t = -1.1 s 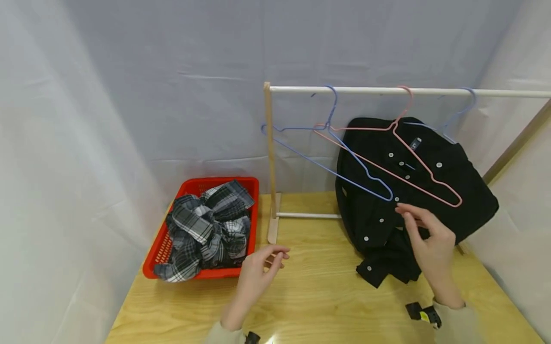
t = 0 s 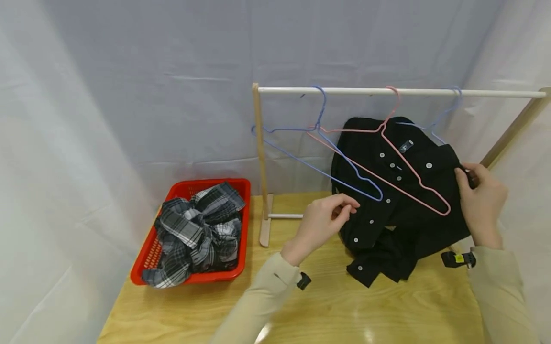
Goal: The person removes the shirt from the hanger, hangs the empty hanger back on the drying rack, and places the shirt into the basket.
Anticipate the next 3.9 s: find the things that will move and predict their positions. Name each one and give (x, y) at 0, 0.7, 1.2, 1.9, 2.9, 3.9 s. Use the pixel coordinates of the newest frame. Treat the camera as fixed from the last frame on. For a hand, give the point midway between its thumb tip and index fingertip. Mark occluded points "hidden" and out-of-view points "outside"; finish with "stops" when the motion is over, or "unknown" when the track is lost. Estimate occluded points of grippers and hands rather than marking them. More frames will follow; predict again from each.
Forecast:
black button-up shirt: (403, 199) (420, 189) (424, 211) (419, 249) (405, 252) (360, 253)
light blue wire hanger: (430, 135) (456, 129) (469, 168) (453, 234) (422, 249) (374, 244)
left hand: (344, 206) (356, 203) (367, 203) (387, 214) (385, 234) (339, 233)
right hand: (447, 166) (474, 168) (484, 208) (477, 269) (454, 270) (414, 261)

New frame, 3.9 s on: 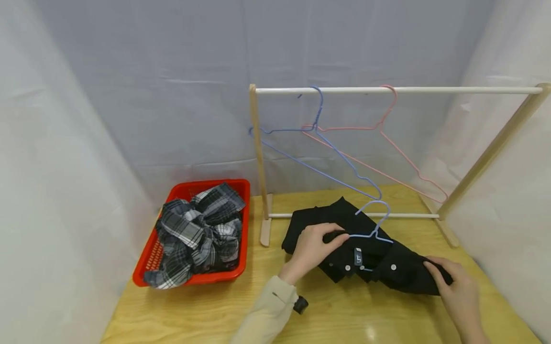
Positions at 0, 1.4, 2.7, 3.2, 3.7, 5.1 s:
black button-up shirt: (360, 250) (316, 255) (308, 257) (308, 257) (305, 262) (304, 264)
light blue wire hanger: (373, 242) (317, 234) (317, 244) (318, 246) (281, 252) (272, 261)
left hand: (338, 232) (287, 232) (285, 244) (284, 244) (282, 244) (282, 253)
right hand: (414, 258) (359, 237) (347, 236) (361, 241) (353, 242) unknown

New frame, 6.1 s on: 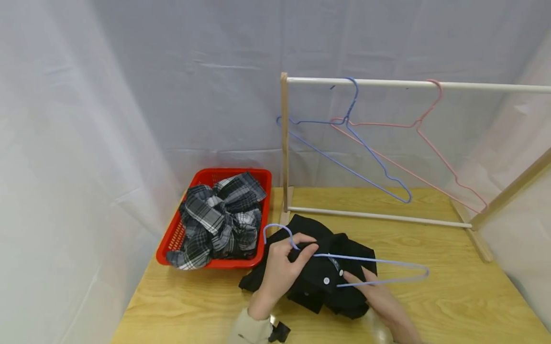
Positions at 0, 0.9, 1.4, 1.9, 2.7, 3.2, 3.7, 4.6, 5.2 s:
light blue wire hanger: (301, 256) (295, 251) (302, 258) (360, 251) (400, 239) (400, 180) (364, 139) (325, 138) (324, 138)
left hand: (308, 242) (297, 237) (308, 246) (293, 243) (283, 241) (287, 244) (287, 247) (289, 250) (291, 249)
right hand: (335, 264) (381, 245) (356, 262) (422, 254) (474, 255) (461, 217) (415, 171) (361, 167) (369, 180)

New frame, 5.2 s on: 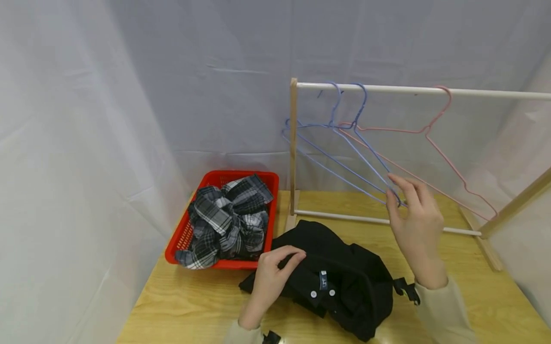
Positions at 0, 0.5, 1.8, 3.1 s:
left hand: (298, 251) (300, 250) (301, 254) (289, 274)
right hand: (377, 184) (375, 212) (357, 259) (355, 269)

